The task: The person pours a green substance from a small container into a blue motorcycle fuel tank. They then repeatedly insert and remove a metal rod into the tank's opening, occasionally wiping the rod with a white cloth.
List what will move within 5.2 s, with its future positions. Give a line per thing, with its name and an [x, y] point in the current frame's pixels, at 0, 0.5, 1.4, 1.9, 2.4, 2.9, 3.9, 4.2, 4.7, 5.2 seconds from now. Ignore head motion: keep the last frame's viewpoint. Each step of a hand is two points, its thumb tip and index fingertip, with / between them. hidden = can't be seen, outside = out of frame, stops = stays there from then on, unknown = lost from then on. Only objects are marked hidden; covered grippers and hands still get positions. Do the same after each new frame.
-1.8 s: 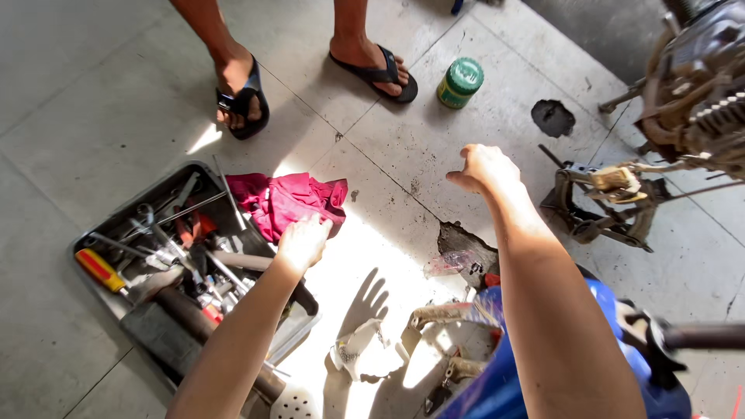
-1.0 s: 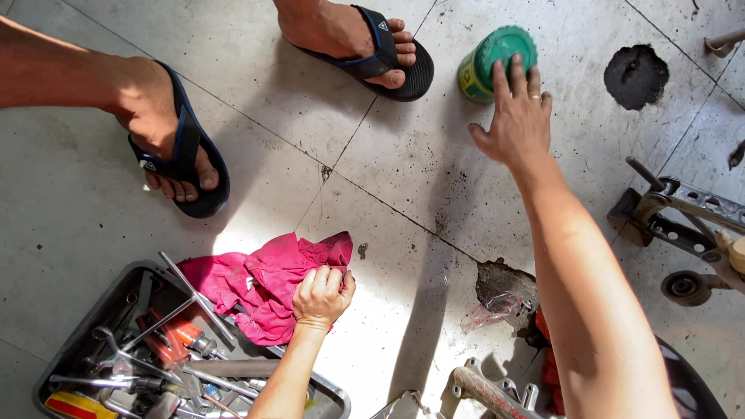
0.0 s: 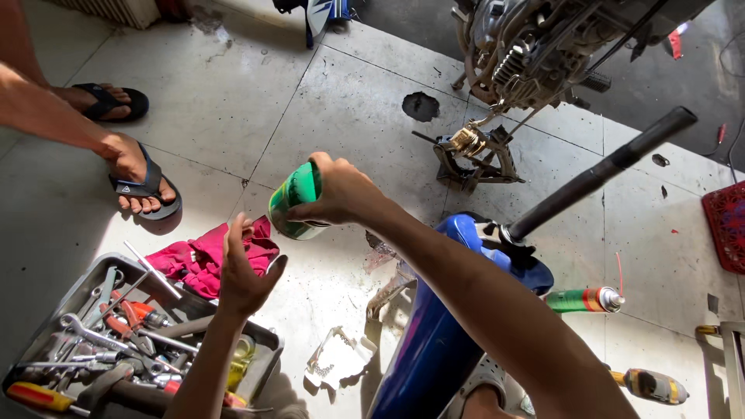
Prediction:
green grease jar: [294, 207] outside [463, 312] [420, 303] [445, 325] [451, 331] [433, 303] [427, 305] [428, 295] [428, 296]
round green jar lid: [310, 186] outside [632, 341] [494, 387] stops
left hand: [285, 261]/[242, 221] [497, 416]/[491, 327] [408, 275]/[444, 302] [373, 269]/[410, 255] [396, 273]/[423, 277] [399, 283]/[434, 288] [390, 272]/[419, 254] [382, 266]/[407, 268] [385, 259]/[409, 262] [388, 260]/[411, 262]
right hand: [285, 225]/[314, 168] outside/[529, 326] [557, 370]/[602, 273] [476, 379]/[514, 370] [580, 339]/[568, 336] [437, 378]/[465, 347] [476, 389]/[500, 345] [544, 294]/[552, 275] [520, 274]/[521, 260] [541, 263]/[524, 247]

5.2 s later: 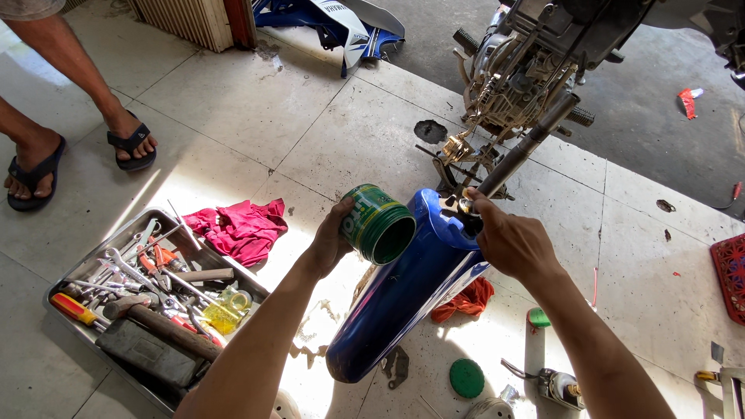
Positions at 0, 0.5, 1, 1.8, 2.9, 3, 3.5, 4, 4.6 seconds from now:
right hand: [492, 236]/[478, 220] [501, 246]/[479, 231] [478, 228]/[469, 201] [495, 251]/[482, 237] [491, 235]/[469, 215] [490, 236]/[465, 220] [482, 238]/[472, 210] [510, 237]/[515, 208] [484, 262]/[482, 232]

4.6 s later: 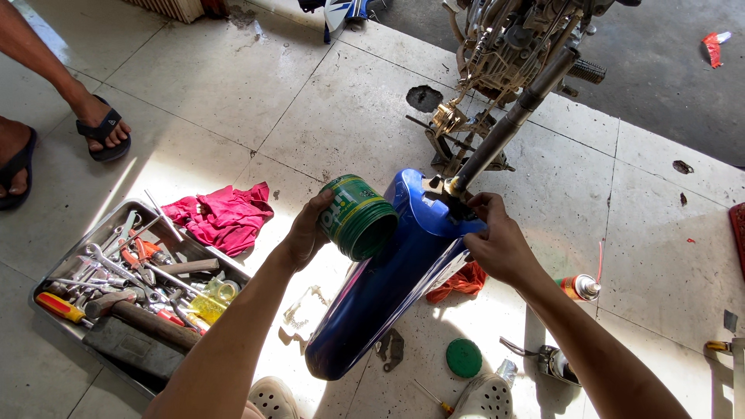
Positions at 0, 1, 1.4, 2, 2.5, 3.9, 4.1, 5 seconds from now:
green grease jar: [357, 218] [379, 224] [379, 225] [379, 224] [377, 224] [383, 221] [383, 219] [390, 221]
left hand: [333, 193]/[356, 208] [347, 193]/[371, 204] [345, 192]/[369, 200] [347, 192]/[369, 201] [346, 191]/[368, 204] [347, 189]/[377, 199] [346, 187]/[382, 201] [351, 200]/[388, 203]
right hand: [474, 245]/[472, 211] [491, 227]/[489, 177] [484, 220]/[491, 165] [501, 201]/[510, 152] [479, 215]/[481, 163] [491, 221]/[478, 173] [473, 209]/[444, 185] [461, 198]/[428, 152]

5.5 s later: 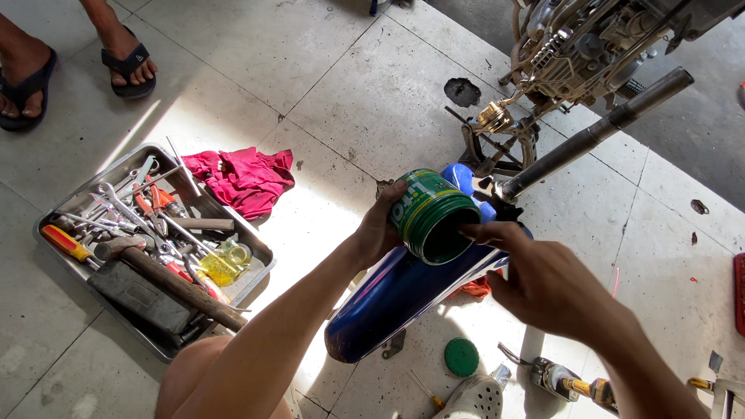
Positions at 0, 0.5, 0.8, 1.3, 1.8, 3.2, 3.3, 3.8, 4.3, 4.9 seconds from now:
left hand: [404, 189]/[433, 193] [407, 192]/[439, 202] [404, 181]/[437, 196] [402, 170]/[428, 182] [397, 165]/[426, 181] [402, 169]/[430, 189] [401, 168]/[429, 189] [401, 182]/[427, 186] [403, 167]/[432, 188] [406, 169]/[434, 190]
right hand: [497, 283]/[474, 236] [455, 297]/[446, 256] [494, 303]/[491, 256] [523, 220]/[545, 163] [523, 237]/[536, 176] [532, 254]/[550, 185] [540, 246]/[553, 189] [526, 248]/[516, 210] [518, 200]/[497, 156] [535, 247]/[494, 188]

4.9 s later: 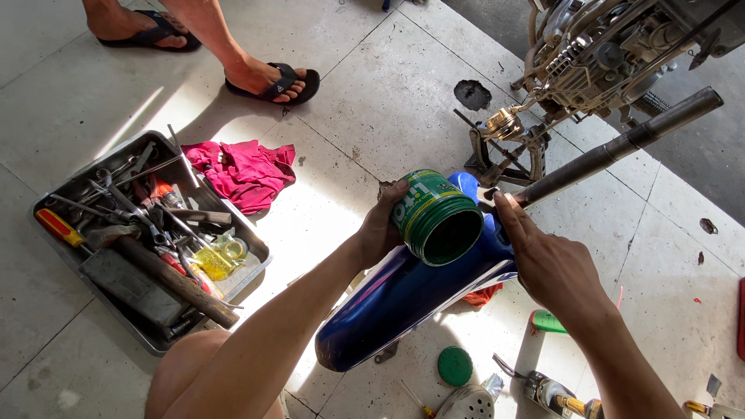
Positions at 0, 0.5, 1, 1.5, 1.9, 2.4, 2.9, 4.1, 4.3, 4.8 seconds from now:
green grease jar: [438, 218] [432, 213] [353, 150] [316, 237] [331, 232] [324, 230] stops
left hand: [408, 177]/[436, 200] [398, 184]/[433, 190] [335, 179]/[327, 134] [323, 266]/[301, 230] [338, 265]/[316, 230] [306, 282]/[290, 300] [293, 318]/[284, 305] [295, 312]/[282, 301] [293, 314]/[281, 302] [294, 312]/[289, 303]
right hand: [539, 265]/[500, 201] [564, 268]/[562, 204] [532, 285]/[538, 213] [484, 344]/[474, 266] [479, 393]/[466, 336] [343, 365]/[345, 330] [318, 336]/[317, 291] [311, 344]/[311, 299] [312, 330]/[341, 291] [375, 325]/[356, 298]

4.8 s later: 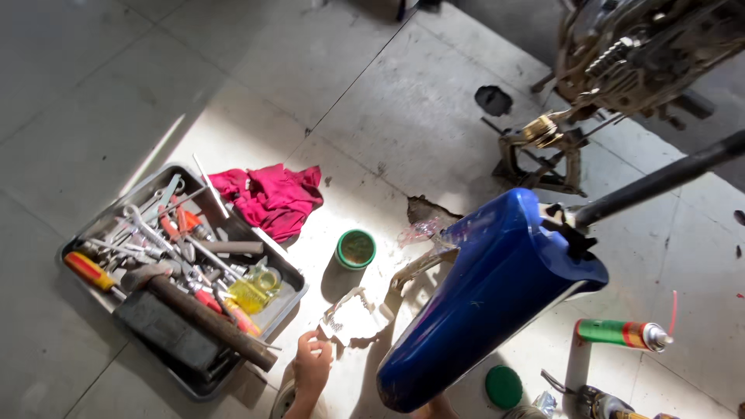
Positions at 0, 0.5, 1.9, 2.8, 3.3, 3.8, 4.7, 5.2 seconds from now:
left hand: [327, 349]/[320, 339] [366, 290]/[360, 261] [517, 296]/[510, 261] [522, 293]/[510, 259] [521, 291]/[508, 257] [521, 291]/[508, 257] [511, 288]/[501, 251] [404, 262]/[400, 234]
right hand: [423, 359]/[396, 330] [670, 317]/[654, 284] [579, 281]/[573, 228] [590, 278]/[588, 206] [583, 277]/[560, 213] [594, 279]/[567, 221] [598, 284]/[594, 214] outside

